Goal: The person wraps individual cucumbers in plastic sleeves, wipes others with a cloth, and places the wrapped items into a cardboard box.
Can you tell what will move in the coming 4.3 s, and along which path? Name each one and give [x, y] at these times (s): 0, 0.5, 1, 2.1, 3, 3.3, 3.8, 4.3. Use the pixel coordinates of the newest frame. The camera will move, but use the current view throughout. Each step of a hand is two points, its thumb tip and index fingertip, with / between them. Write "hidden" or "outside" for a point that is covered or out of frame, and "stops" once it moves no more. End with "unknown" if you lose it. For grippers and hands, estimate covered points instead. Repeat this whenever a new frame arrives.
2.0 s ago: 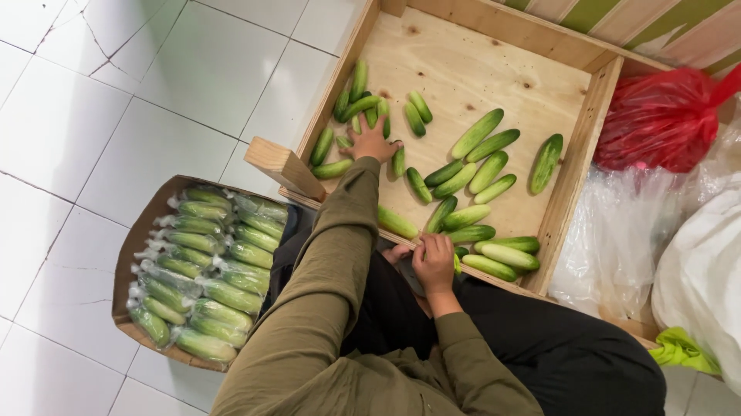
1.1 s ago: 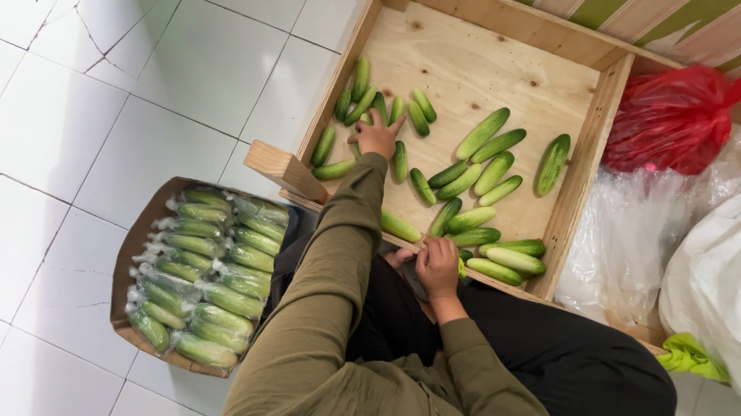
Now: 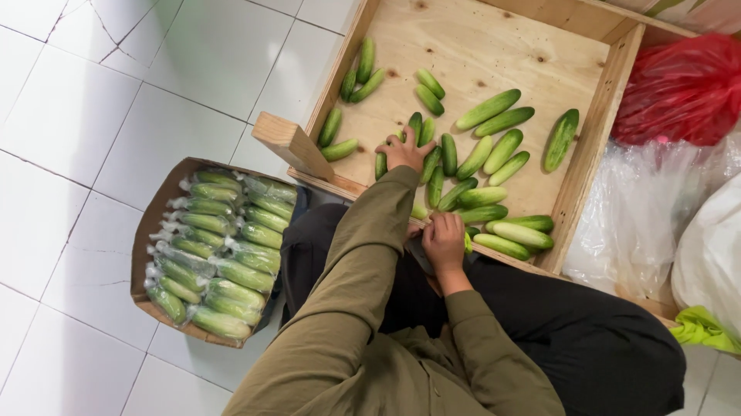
lime green cloth: [467, 242] [472, 247] [442, 234] [500, 227] [481, 191] [458, 215] [449, 215] [493, 189]
pale cucumber with dark green end: [403, 136] [423, 155] hidden [488, 182] [476, 181] [472, 175] [460, 178] [483, 221]
small light green cucumber: [426, 132] [446, 147] stops
slim dark-tipped cucumber: [415, 127] [434, 143] [434, 149] [428, 152] stops
small green cucumber: [381, 164] [394, 173] [389, 164] stops
small dark green cucumber: [431, 164] [445, 192] [447, 181] hidden [429, 192] stops
left hand: [414, 152]/[436, 139] [434, 180]/[446, 165] [431, 174]/[433, 158] [497, 195]/[492, 169] [466, 185]/[483, 178] [463, 180]/[478, 173] [448, 171]/[464, 165] [489, 201]/[497, 194]
right hand: [434, 223]/[430, 218] [437, 226]/[434, 222] [437, 241]/[453, 226] [524, 230]/[537, 227] [494, 195]/[509, 165] [471, 212]/[490, 182] [461, 218]/[474, 185] [504, 168]/[493, 180]

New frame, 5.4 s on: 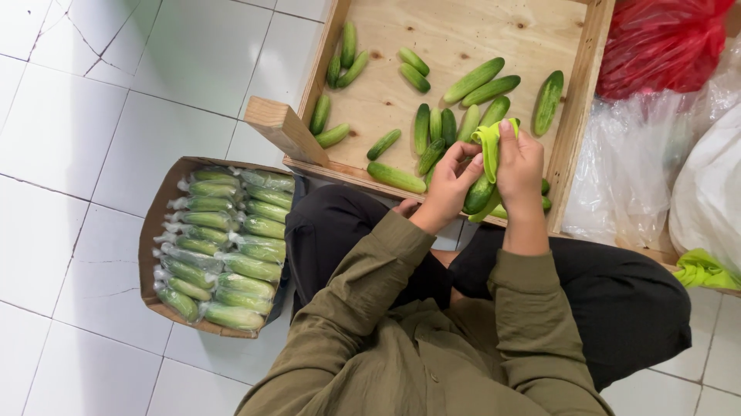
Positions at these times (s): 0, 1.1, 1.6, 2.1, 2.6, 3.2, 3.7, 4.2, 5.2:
lime green cloth: [490, 147] [469, 164] [471, 177] [454, 187] [472, 165] [491, 166] [457, 186] [474, 171] [480, 159]
pale cucumber with dark green end: [482, 185] [471, 152] [462, 157] [461, 152] [466, 180] [478, 187] [459, 156] [483, 159] [470, 186]
left hand: [480, 158]/[483, 151] [458, 143]/[469, 138] [446, 142]/[458, 140] [450, 131]/[459, 140] [468, 140]/[477, 140] [486, 161]/[487, 156] [447, 137]/[458, 137] [474, 145]/[482, 154] [475, 144]/[479, 159]
right hand: [505, 121]/[492, 147] [489, 142]/[482, 127] [491, 157]/[486, 166] [448, 181]/[480, 153] [490, 127]/[481, 151] [508, 135]/[504, 162] [457, 178]/[477, 155] [488, 152]/[513, 129] [489, 141]/[495, 138]

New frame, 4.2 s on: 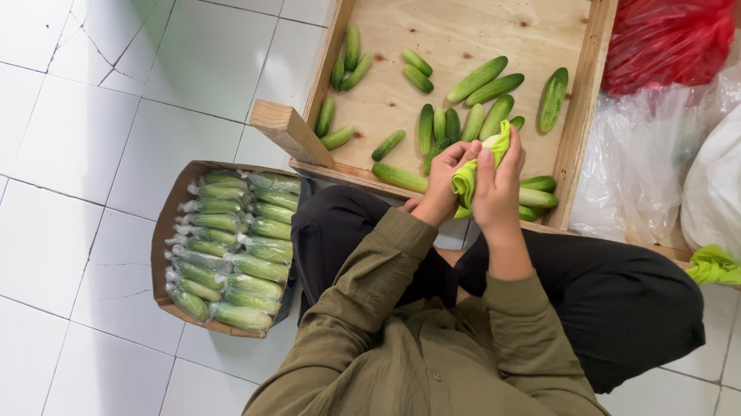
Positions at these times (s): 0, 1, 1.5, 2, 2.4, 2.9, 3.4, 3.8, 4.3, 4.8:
lime green cloth: [475, 169] [481, 156] [473, 165] [451, 197] [455, 192] [484, 148] [496, 154] [502, 155] [440, 192] [463, 183]
pale cucumber with dark green end: [484, 156] [472, 184] [479, 151] [453, 150] [461, 148] [475, 181] [483, 183] [488, 186] [445, 153] [472, 156]
left hand: [475, 143]/[483, 152] [477, 142]/[480, 157] [472, 136]/[485, 135] [442, 131]/[458, 128] [442, 128]/[460, 123] [475, 147]/[492, 152] [486, 152]/[493, 153] [494, 161]/[497, 161] [433, 136]/[441, 133] [466, 144]/[476, 148]
right hand: [488, 149]/[513, 126] [490, 139]/[496, 136] [485, 145]/[500, 128] [447, 188]/[463, 184] [452, 184]/[477, 162] [488, 136]/[498, 128] [515, 126]/[511, 142] [519, 137]/[521, 125] [445, 183]/[464, 153] [467, 162]/[478, 129]

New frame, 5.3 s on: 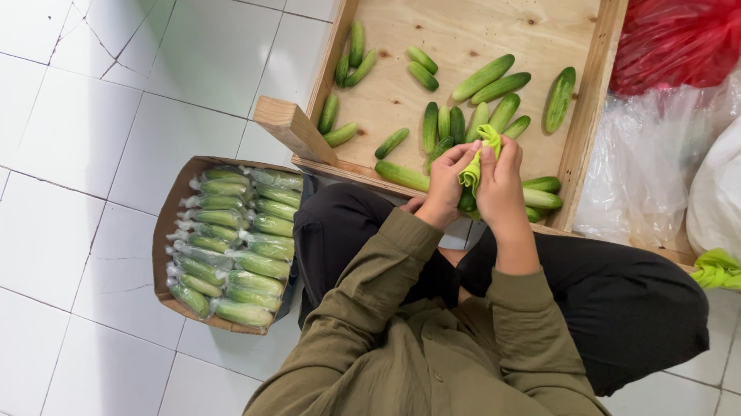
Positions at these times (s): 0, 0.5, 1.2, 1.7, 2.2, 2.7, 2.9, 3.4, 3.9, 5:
lime green cloth: [477, 162] [505, 150] [477, 166] [488, 153] [499, 155] [453, 184] [467, 181] [494, 156] [467, 174] [485, 169]
pale cucumber with dark green end: [471, 185] [482, 190] [470, 189] [476, 186] [481, 192] [460, 151] [482, 159] [483, 185] [478, 155] [477, 191]
left hand: [478, 142]/[484, 146] [501, 155]/[497, 153] [476, 139]/[481, 146] [484, 150]/[487, 150] [496, 164]/[496, 158] [446, 136]/[453, 139] [473, 145]/[476, 156] [485, 152]/[492, 163] [470, 139]/[472, 155] [483, 153]/[491, 160]
right hand: [488, 147]/[495, 138] [512, 132]/[509, 150] [476, 154]/[493, 142] [510, 132]/[494, 135] [506, 136]/[501, 154] [451, 172]/[478, 145] [464, 161]/[497, 141] [508, 135]/[496, 157] [463, 158]/[499, 130] [491, 140]/[495, 147]

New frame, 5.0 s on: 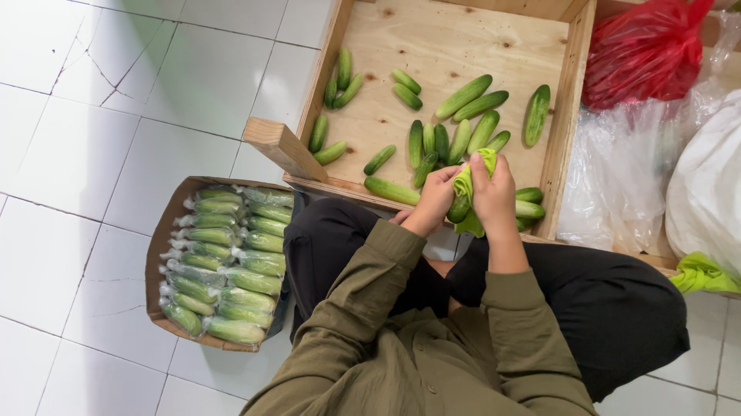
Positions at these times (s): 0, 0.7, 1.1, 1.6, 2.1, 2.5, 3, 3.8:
lime green cloth: [470, 180] [452, 192] [470, 169] [448, 200] [447, 209] [434, 224] [435, 213] [435, 213]
pale cucumber with dark green end: [463, 201] [462, 174] [460, 198] [465, 177] [446, 178] [450, 182] [501, 206] [580, 232]
left hand: [467, 165]/[475, 171] [454, 158]/[461, 162] [465, 166]/[470, 174] [458, 159]/[461, 172] [439, 149]/[441, 160] [448, 153]/[448, 165] [505, 180]/[504, 187] [554, 213]/[569, 191]
right hand: [473, 152]/[478, 159] [448, 180]/[480, 162] [479, 150]/[473, 165] [453, 175]/[470, 165] [454, 188]/[459, 183] [436, 213]/[456, 192] [498, 209]/[492, 204] [581, 230]/[568, 225]

